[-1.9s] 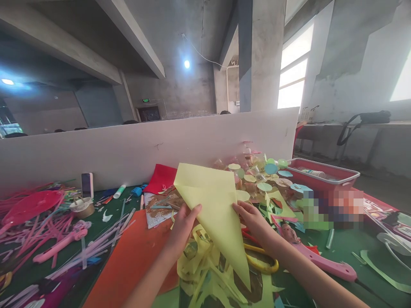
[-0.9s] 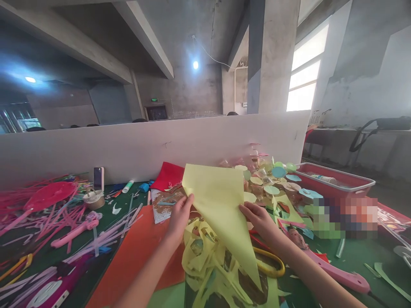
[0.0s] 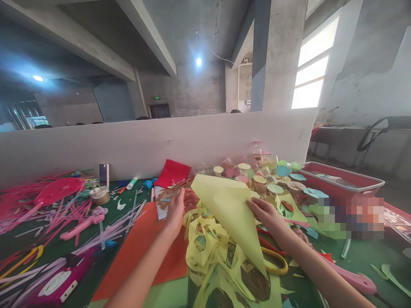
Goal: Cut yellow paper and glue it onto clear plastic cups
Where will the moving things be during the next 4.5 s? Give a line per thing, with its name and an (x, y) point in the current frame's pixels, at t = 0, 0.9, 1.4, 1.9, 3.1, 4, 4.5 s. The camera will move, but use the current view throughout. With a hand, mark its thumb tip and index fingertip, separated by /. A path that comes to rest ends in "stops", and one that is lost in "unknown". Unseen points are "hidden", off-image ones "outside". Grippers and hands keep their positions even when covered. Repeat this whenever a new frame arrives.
yellow paper sheet: (231, 210) (231, 210) (233, 213) (244, 181) (265, 193) (255, 182) (234, 173)
left hand: (188, 186)/(191, 190) (194, 194)/(194, 197) (197, 203)/(196, 204) unknown
right hand: (245, 202)/(243, 210) (244, 202)/(243, 210) (250, 198)/(242, 201) (242, 213)/(235, 202) (229, 217)/(221, 214) (246, 199)/(248, 211) (278, 180)/(278, 186)

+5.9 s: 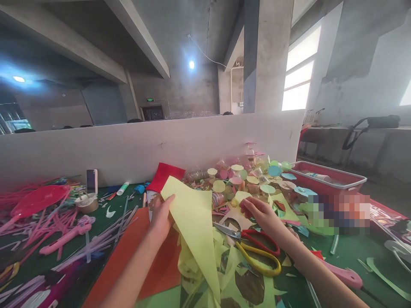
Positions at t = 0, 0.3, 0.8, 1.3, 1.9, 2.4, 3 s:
yellow paper sheet: (195, 224) (195, 216) (209, 225) (217, 214) (216, 205) (186, 188) (180, 192)
scissors with yellow and red handles: (248, 244) (248, 244) (248, 244) (248, 244) (248, 244) (243, 240) (242, 230)
left hand: (176, 195)/(171, 191) (173, 192)/(171, 186) (191, 197)/(190, 191) (206, 204)/(203, 195) (210, 205)/(207, 194) (182, 195)/(180, 196) (177, 195)/(176, 194)
right hand: (243, 200)/(242, 211) (233, 211)/(233, 219) (227, 216)/(221, 212) (234, 207)/(230, 206) (236, 203)/(236, 211) (251, 248)/(254, 246) (250, 235)/(250, 235)

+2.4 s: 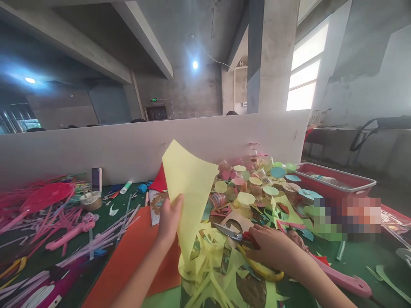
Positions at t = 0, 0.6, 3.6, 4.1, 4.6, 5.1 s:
yellow paper sheet: (188, 188) (182, 192) (200, 188) (202, 190) (205, 193) (209, 198)
scissors with yellow and red handles: (245, 243) (244, 232) (243, 222) stops
left hand: (184, 194)/(182, 196) (179, 194)/(178, 193) (193, 198)/(190, 205) (195, 199)/(191, 207) (198, 201)/(195, 208) (202, 204)/(201, 208)
right hand: (253, 250)/(256, 249) (253, 238)/(253, 237) (237, 227)/(246, 231) (240, 222)/(242, 229) (238, 223)/(237, 224) (237, 224)/(242, 229)

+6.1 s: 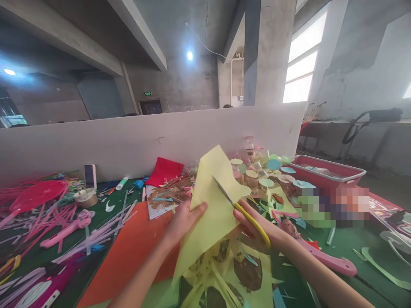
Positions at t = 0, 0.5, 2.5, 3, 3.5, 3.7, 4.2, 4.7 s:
yellow paper sheet: (211, 205) (213, 214) (218, 249) (193, 220) (195, 217) (201, 221) (219, 215) (228, 215)
scissors with yellow and red handles: (240, 210) (242, 209) (243, 209) (234, 221) (233, 228) (246, 239) stops
left hand: (208, 204)/(209, 204) (211, 205)/(212, 210) (219, 216)/(216, 225) (185, 189)/(201, 198) (183, 188)/(198, 193) (188, 189)/(200, 195) (202, 197)/(195, 187) (221, 221)/(215, 198)
right hand: (231, 214)/(233, 216) (235, 236)/(229, 213) (232, 208)/(240, 214) (230, 223)/(237, 218) (235, 226)/(234, 225) (233, 205)/(229, 219) (237, 200)/(244, 212) (237, 198)/(244, 206)

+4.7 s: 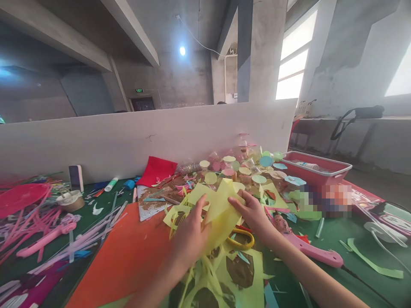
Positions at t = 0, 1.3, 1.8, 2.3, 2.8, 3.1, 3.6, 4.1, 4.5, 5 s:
yellow paper sheet: (220, 214) (211, 206) (215, 201) (212, 206) (214, 222) (212, 218) (212, 215) (219, 226) (229, 243) (230, 243)
left hand: (212, 221)/(207, 197) (188, 196)/(189, 196) (187, 197)/(189, 197) (187, 199)/(191, 197) (189, 212)/(192, 209) (180, 204)/(187, 200) (186, 204)/(186, 189) (191, 208)/(192, 189) (199, 214)/(199, 198) (200, 212)/(195, 222)
right hand: (228, 197)/(236, 205) (231, 197)/(228, 201) (235, 192)/(232, 195) (231, 201)/(228, 199) (234, 208)/(232, 207) (235, 207)/(232, 208) (237, 210)/(230, 208) (236, 195)/(226, 202) (222, 216)/(224, 228) (224, 217)/(226, 227)

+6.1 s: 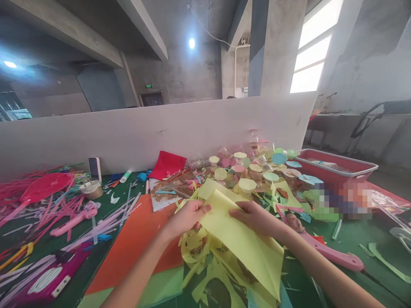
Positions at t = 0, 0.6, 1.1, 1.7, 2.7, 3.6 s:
yellow paper sheet: (244, 238) (244, 247) (244, 248) (244, 250) (246, 259) (208, 216)
left hand: (214, 207)/(206, 218) (214, 200)/(212, 210) (214, 201)/(213, 209) (214, 201)/(213, 210) (222, 209)/(222, 219) (185, 188)/(186, 190)
right hand: (230, 212)/(242, 219) (228, 222)/(242, 226) (228, 225)/(244, 225) (228, 227)/(240, 230) (225, 215)/(233, 226) (236, 205)/(249, 217)

